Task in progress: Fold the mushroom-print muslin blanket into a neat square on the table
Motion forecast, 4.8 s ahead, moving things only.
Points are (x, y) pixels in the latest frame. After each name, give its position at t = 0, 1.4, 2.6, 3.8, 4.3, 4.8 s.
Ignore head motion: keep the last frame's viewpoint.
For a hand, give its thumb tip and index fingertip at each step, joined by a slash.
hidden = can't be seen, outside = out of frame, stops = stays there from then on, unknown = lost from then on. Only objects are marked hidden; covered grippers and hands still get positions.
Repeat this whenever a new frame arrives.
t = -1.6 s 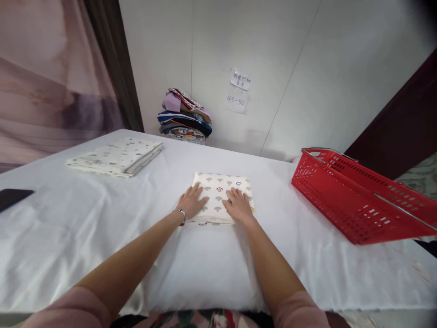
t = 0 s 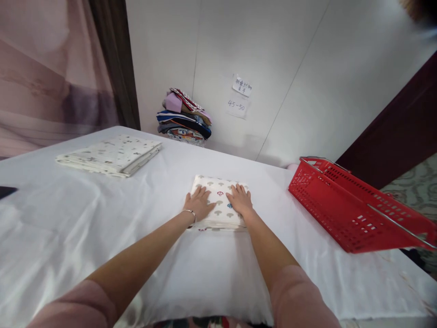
left hand: (216, 202)/(211, 192) (215, 204)/(210, 193) (210, 210)/(210, 203) (217, 220)/(217, 219) stops
right hand: (228, 193)/(232, 186) (233, 201)/(234, 193) (234, 207)/(232, 202) (228, 222)/(225, 216) (228, 221)/(223, 220) (229, 222)/(226, 225)

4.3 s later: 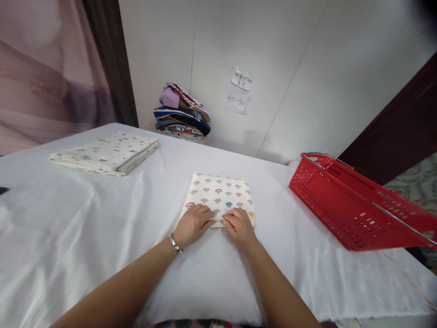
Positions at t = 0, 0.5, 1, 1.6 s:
right hand: (225, 221)/(221, 220) (226, 222)/(223, 225) (228, 219)/(225, 225) (230, 216)/(233, 227)

